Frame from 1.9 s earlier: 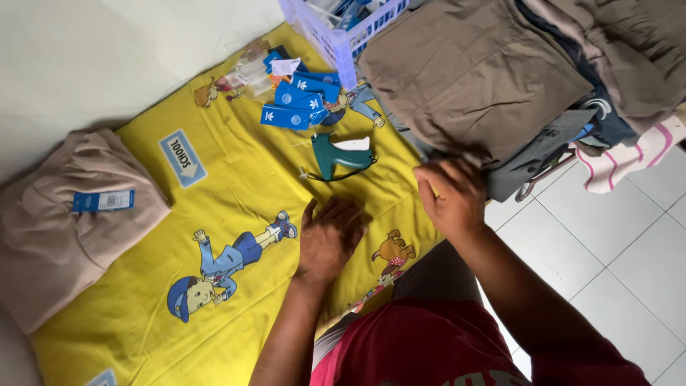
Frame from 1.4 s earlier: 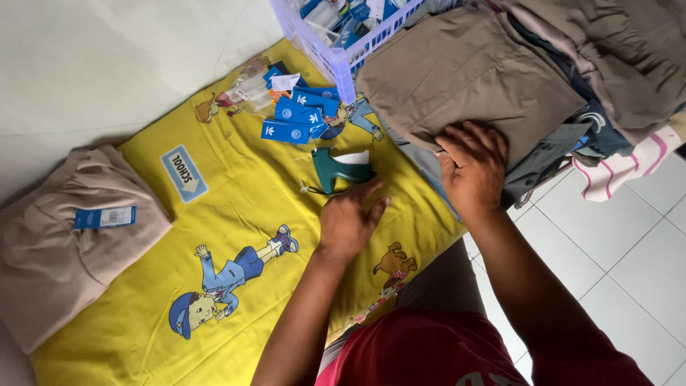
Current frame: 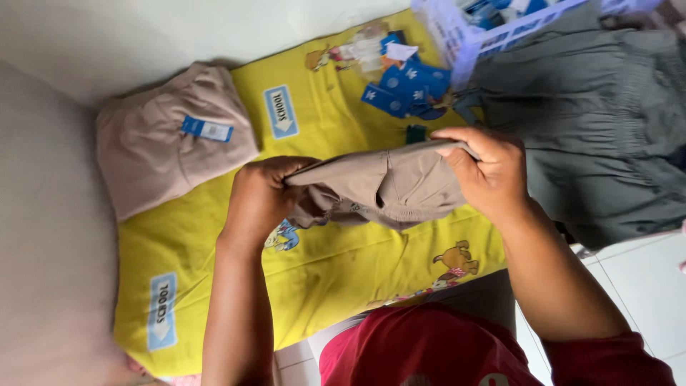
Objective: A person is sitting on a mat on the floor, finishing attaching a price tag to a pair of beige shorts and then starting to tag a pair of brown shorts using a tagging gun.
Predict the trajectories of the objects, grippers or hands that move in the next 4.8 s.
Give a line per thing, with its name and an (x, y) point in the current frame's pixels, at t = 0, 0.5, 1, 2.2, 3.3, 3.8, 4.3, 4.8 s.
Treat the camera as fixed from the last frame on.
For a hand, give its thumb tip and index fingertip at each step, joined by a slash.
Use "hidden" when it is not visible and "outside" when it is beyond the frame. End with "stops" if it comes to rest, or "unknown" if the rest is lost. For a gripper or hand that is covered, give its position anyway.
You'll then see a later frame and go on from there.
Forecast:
brown shorts: (377, 184) (292, 113) (319, 175) (307, 133) (311, 189) (322, 190) (304, 174) (300, 182)
left hand: (305, 187)/(319, 165) (206, 170)/(215, 165) (273, 244)/(252, 212) (354, 156)/(373, 143) (258, 227)/(227, 217) (260, 185)/(240, 180) (215, 154)/(202, 148) (295, 190)/(261, 169)
right hand: (440, 143)/(436, 134) (378, 107)/(358, 110) (388, 210)/(371, 191) (349, 108)/(317, 121) (358, 155)/(359, 119) (348, 146)/(343, 138) (325, 105)/(318, 100) (306, 169)/(308, 132)

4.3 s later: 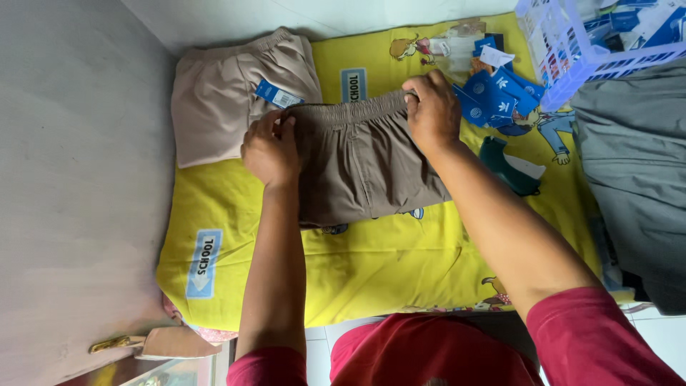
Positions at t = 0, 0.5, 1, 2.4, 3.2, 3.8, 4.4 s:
left hand: (290, 122)/(279, 114) (359, 175)/(328, 146) (355, 164)/(342, 140) (365, 161)/(361, 155) (369, 159)/(368, 156) (373, 160)/(372, 155) (373, 165)/(371, 160)
right hand: (411, 95)/(406, 89) (373, 156)/(383, 119) (362, 172)/(364, 141) (379, 160)/(380, 158) (381, 161)/(378, 162) (380, 159)/(380, 157) (401, 143)/(403, 138)

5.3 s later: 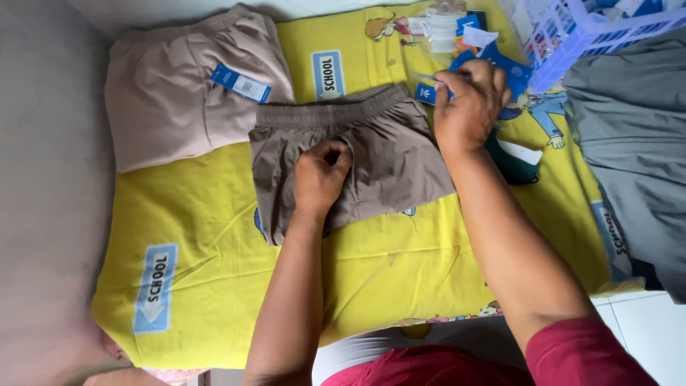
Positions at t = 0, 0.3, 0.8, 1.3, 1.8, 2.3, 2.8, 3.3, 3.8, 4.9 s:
blue price tag: (459, 81) (355, 122) (367, 155) (366, 163) (372, 159) (368, 164) (366, 162) (376, 161) (378, 164) (361, 155)
green tagging gun: (514, 161) (514, 161) (514, 161) (514, 161) (514, 161) (514, 161) (514, 161) (482, 147) (424, 154) (377, 178)
right hand: (441, 86)/(435, 77) (363, 129)/(363, 127) (361, 162)/(354, 139) (355, 162)/(358, 164) (361, 162)/(356, 156) (360, 156)/(361, 157) (359, 154)/(358, 150) (487, 172)/(491, 126) (421, 167)/(413, 126) (381, 175)/(362, 151)

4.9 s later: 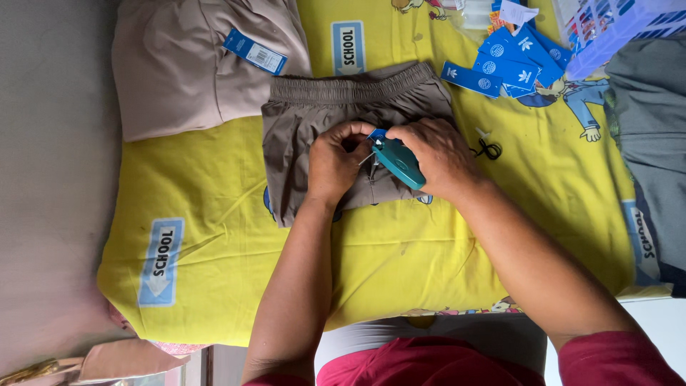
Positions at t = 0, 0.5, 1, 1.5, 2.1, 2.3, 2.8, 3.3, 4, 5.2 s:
brown shorts: (359, 142) (359, 140) (359, 139) (359, 140) (361, 139) (363, 140) (363, 139) (368, 140) (367, 140) (313, 124)
blue price tag: (382, 136) hidden hidden hidden (388, 140) (389, 140) (390, 146) (401, 148) (398, 143) (356, 133)
green tagging gun: (399, 161) (398, 161) (396, 158) (397, 160) (410, 159) (413, 159) (417, 161) (474, 128) (514, 111) (528, 123)
left hand: (372, 145)/(373, 130) (375, 156)/(383, 134) (375, 157)/(381, 125) (380, 162)/(382, 132) (386, 159)/(386, 131) (384, 154)/(387, 130) (373, 153)/(378, 132) (368, 148)/(373, 126) (293, 130)/(246, 112) (225, 124)/(227, 90)
right hand: (402, 158)/(384, 131) (403, 156)/(387, 128) (410, 149)/(401, 141) (409, 155)/(407, 149) (432, 158)/(414, 142) (432, 155)/(415, 145) (433, 157)/(416, 149) (471, 137)/(474, 119) (516, 124)/(522, 93) (404, 77)/(404, 71)

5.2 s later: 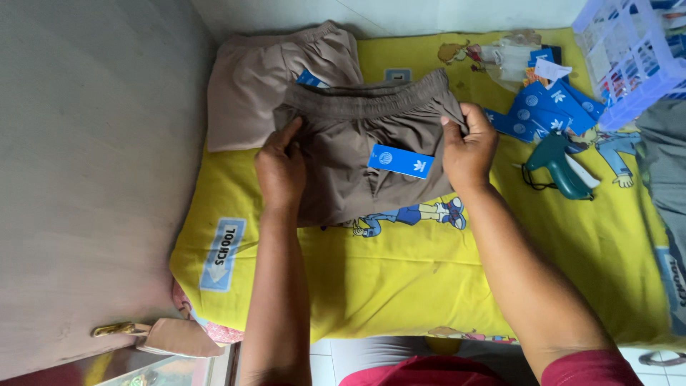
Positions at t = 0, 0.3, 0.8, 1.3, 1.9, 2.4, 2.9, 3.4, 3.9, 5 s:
brown shorts: (367, 150) (324, 124) (291, 79) (293, 93) (290, 92) stops
blue price tag: (401, 161) (348, 135) (299, 83) (295, 94) stops
grey shorts: (667, 182) (667, 182) (667, 182) (667, 182) (667, 182) (667, 182) (667, 182) (667, 182) (667, 182) outside
left hand: (294, 145)/(301, 118) (240, 115)/(247, 88) (221, 69)/(212, 39) (272, 92)/(249, 65) (250, 71)/(239, 51) (283, 91)/(285, 74) (278, 89)/(272, 69) (345, 173)/(300, 129) (435, 215)/(419, 178) (623, 232)/(621, 229)
right hand: (447, 117)/(448, 113) (391, 94)/(392, 88) (327, 54)/(354, 19) (304, 91)/(317, 59) (303, 88)/(319, 57) (286, 105)/(289, 79) (306, 106)/(320, 71) (406, 159)/(425, 128) (461, 192)/(464, 182) outside

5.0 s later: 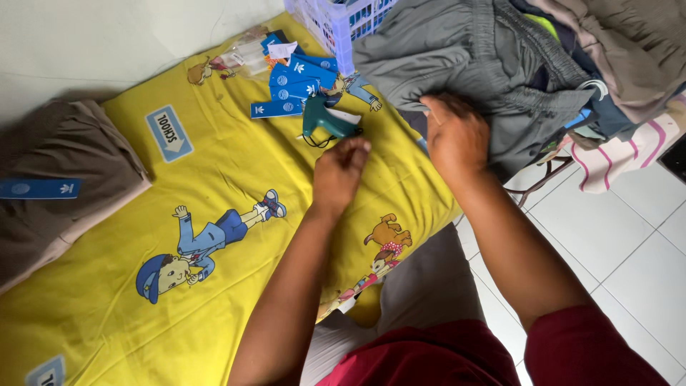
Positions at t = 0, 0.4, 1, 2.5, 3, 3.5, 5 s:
grey shorts: (477, 80) (429, 119) (336, 221) (280, 198) (218, 193) (225, 194) (224, 192)
left hand: (365, 148)/(367, 146) (365, 107)/(346, 110) (263, 266)/(199, 252) (196, 216)/(185, 203) (168, 216)/(169, 195) (184, 218)/(180, 209) (189, 219)/(179, 214)
right hand: (431, 107)/(418, 97) (422, 170)/(417, 150) (369, 211)/(375, 187) (331, 166)/(340, 141) (206, 206)/(205, 191) (211, 211)/(221, 208) (208, 214)/(203, 205)

